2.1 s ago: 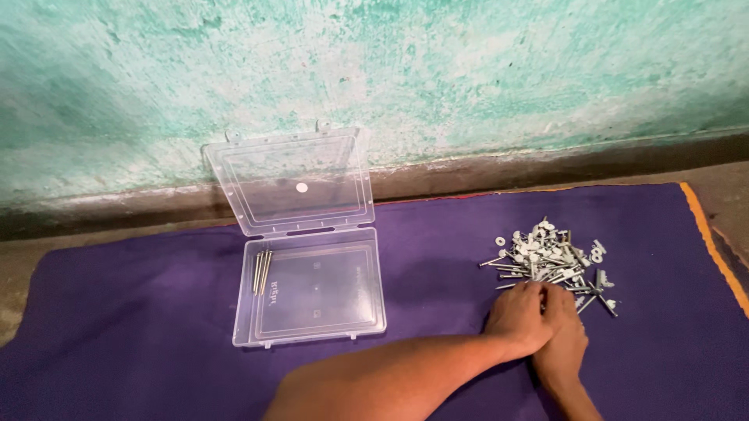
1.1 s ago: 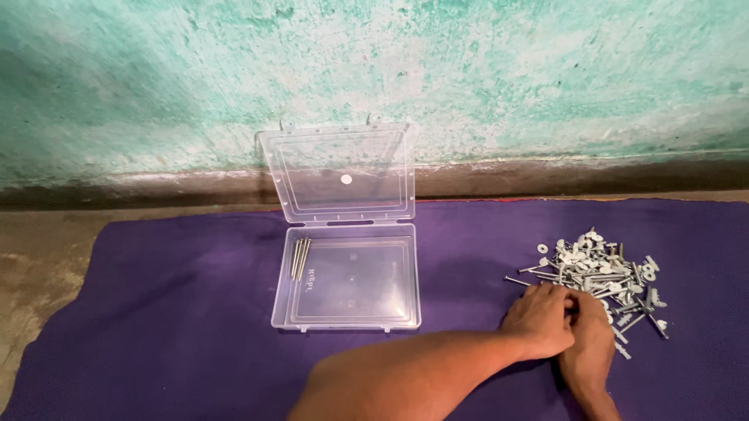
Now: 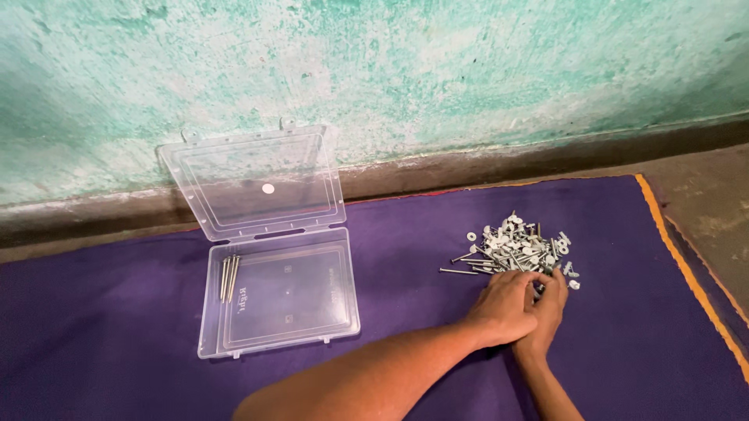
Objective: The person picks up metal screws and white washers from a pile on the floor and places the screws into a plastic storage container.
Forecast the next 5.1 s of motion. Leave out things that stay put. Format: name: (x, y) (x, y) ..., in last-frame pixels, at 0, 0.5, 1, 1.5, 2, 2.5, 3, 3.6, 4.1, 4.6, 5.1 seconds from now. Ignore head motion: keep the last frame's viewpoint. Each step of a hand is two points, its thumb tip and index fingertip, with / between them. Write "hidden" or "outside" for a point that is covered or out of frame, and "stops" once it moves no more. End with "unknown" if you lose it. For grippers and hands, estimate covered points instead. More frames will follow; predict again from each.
long metal screw: (459, 271) (459, 271) (459, 271) (459, 271) (459, 271) (459, 271) (459, 271) (459, 271) (457, 264) (455, 272) (397, 240)
left hand: (530, 308)/(540, 277) (456, 294)/(471, 271) (323, 301)/(320, 281) (227, 293)/(229, 290) (221, 289)/(221, 294) (222, 275)/(221, 264) (379, 258)/(374, 233) (477, 277)/(474, 278) (467, 291)/(462, 270) (467, 325)/(442, 284) (391, 275)/(382, 267)
right hand: (527, 284)/(536, 276) (468, 272)/(473, 268) (323, 292)/(322, 277) (222, 294)/(222, 292) (215, 287)/(217, 288) (213, 273)/(213, 267) (370, 247)/(373, 235) (477, 281)/(476, 264) (463, 277)/(466, 272) (452, 297)/(457, 296) (383, 271)/(383, 263)

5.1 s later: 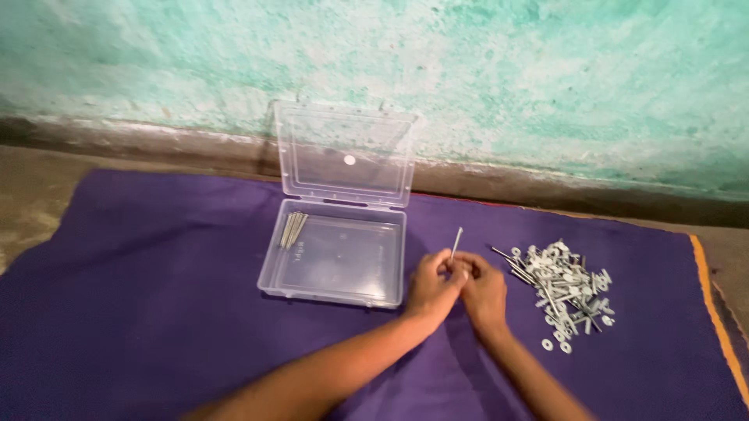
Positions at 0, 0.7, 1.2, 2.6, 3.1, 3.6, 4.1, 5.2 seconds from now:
long metal screw: (455, 244) (314, 249) (301, 234) hidden hidden hidden hidden hidden
left hand: (464, 267)/(454, 259) (310, 259)/(313, 253) (294, 251)/(293, 237) (505, 251)/(494, 226) (599, 301)/(591, 272) (573, 289)/(575, 272) (571, 310)/(574, 287) (559, 288)/(561, 259)
right hand: (456, 262)/(455, 255) (311, 260)/(311, 261) (294, 239)/(296, 247) (497, 245)/(496, 240) (593, 278)/(594, 268) (580, 277)/(582, 268) (578, 283)/(580, 269) (565, 269)/(557, 263)

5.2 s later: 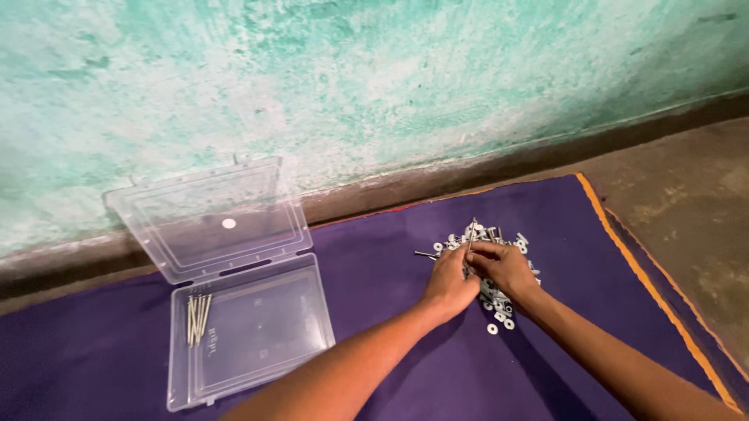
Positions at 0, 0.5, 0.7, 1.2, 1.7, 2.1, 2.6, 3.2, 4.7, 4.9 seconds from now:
long metal screw: (472, 235) (356, 256) (296, 274) (194, 305) (166, 323) (165, 325) hidden hidden hidden hidden
left hand: (471, 277)/(465, 246) (353, 295)/(354, 267) (299, 307)/(301, 282) (215, 341)/(195, 316) (185, 367)/(164, 335) (186, 367)/(164, 340) (184, 354)/(174, 330) (190, 346)/(177, 329) (464, 291)/(460, 265) (472, 296)/(471, 274)
right hand: (471, 255)/(463, 250) (354, 278)/(347, 275) (300, 295)/(298, 289) (199, 321)/(195, 318) (169, 338)/(173, 333) (167, 341)/(171, 331) (172, 339)/(165, 321) (172, 339)/(162, 321) (469, 270)/(466, 260) (482, 275)/(481, 266)

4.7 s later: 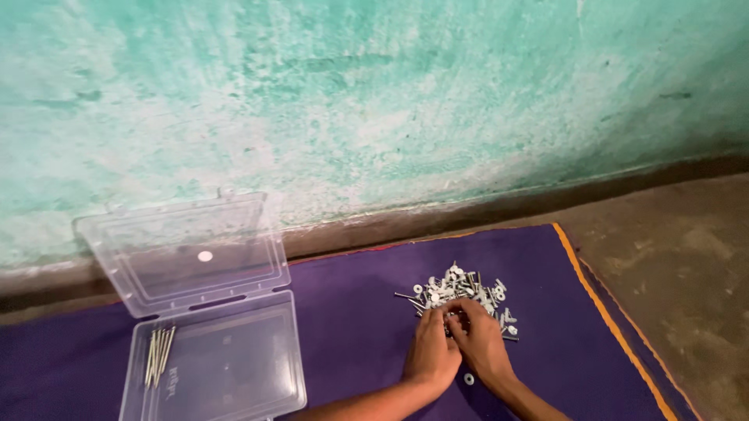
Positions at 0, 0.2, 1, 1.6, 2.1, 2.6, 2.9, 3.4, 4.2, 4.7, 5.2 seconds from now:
long metal screw: hidden hidden (422, 304) (427, 298) (373, 288) (239, 323) (182, 353) (158, 355) (180, 349) stops
left hand: (446, 338)/(443, 311) (454, 343)/(453, 320) (431, 331)/(416, 313) (425, 333)/(425, 315) (362, 333)/(360, 307) (224, 371)/(220, 352) (173, 401)/(158, 374) (124, 406)/(108, 383) (153, 395)/(151, 363) (260, 341)/(262, 315) (337, 344)/(332, 313)
right hand: (452, 318)/(449, 307) (464, 322)/(462, 313) (433, 324)/(433, 311) (430, 317)/(430, 316) (369, 311)/(369, 308) (211, 354)/(215, 350) (151, 386)/(152, 385) (117, 393)/(119, 391) (137, 375)/(134, 374) (261, 328)/(265, 319) (341, 336)/(339, 333)

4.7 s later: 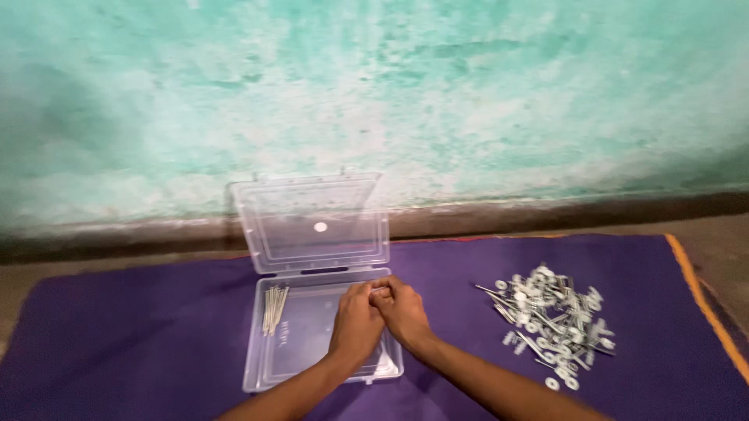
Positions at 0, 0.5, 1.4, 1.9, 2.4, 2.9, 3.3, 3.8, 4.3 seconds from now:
long metal screw: hidden hidden hidden hidden (575, 326) (572, 310) (572, 310) (510, 286) (331, 294)
left hand: (373, 305)/(374, 282) (439, 320)/(436, 291) (580, 348)/(578, 325) (573, 350)/(575, 336) (576, 354)/(570, 342) (555, 340)/(570, 333) (555, 339)/(561, 330) (505, 322)/(504, 304) (336, 328)/(326, 301)
right hand: (373, 294)/(375, 286) (444, 313)/(440, 311) (581, 340)/(577, 330) (586, 337)/(582, 338) (574, 335)/(571, 342) (576, 329)/(573, 332) (568, 330)/(570, 327) (509, 308)/(505, 302) (330, 312)/(330, 308)

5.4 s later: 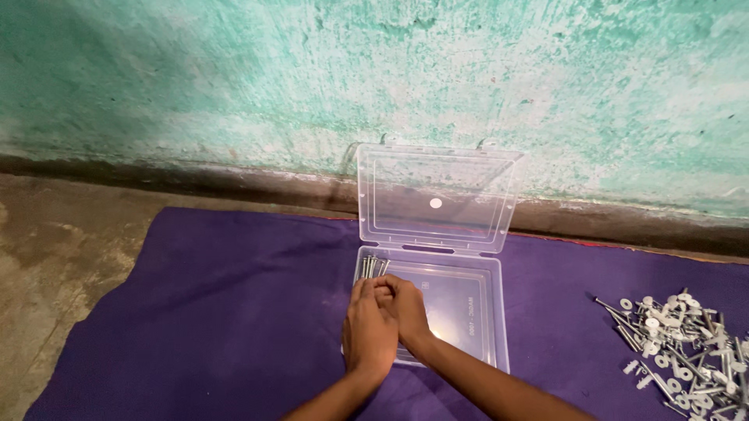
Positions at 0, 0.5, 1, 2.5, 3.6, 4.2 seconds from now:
left hand: (379, 302)/(378, 286) (390, 288)/(388, 270) (392, 282)/(392, 270) (402, 301)/(402, 278) (630, 334)/(627, 319) outside
right hand: (373, 293)/(370, 287) (393, 281)/(390, 268) (390, 282)/(388, 266) (406, 297)/(397, 266) (636, 342)/(636, 312) outside

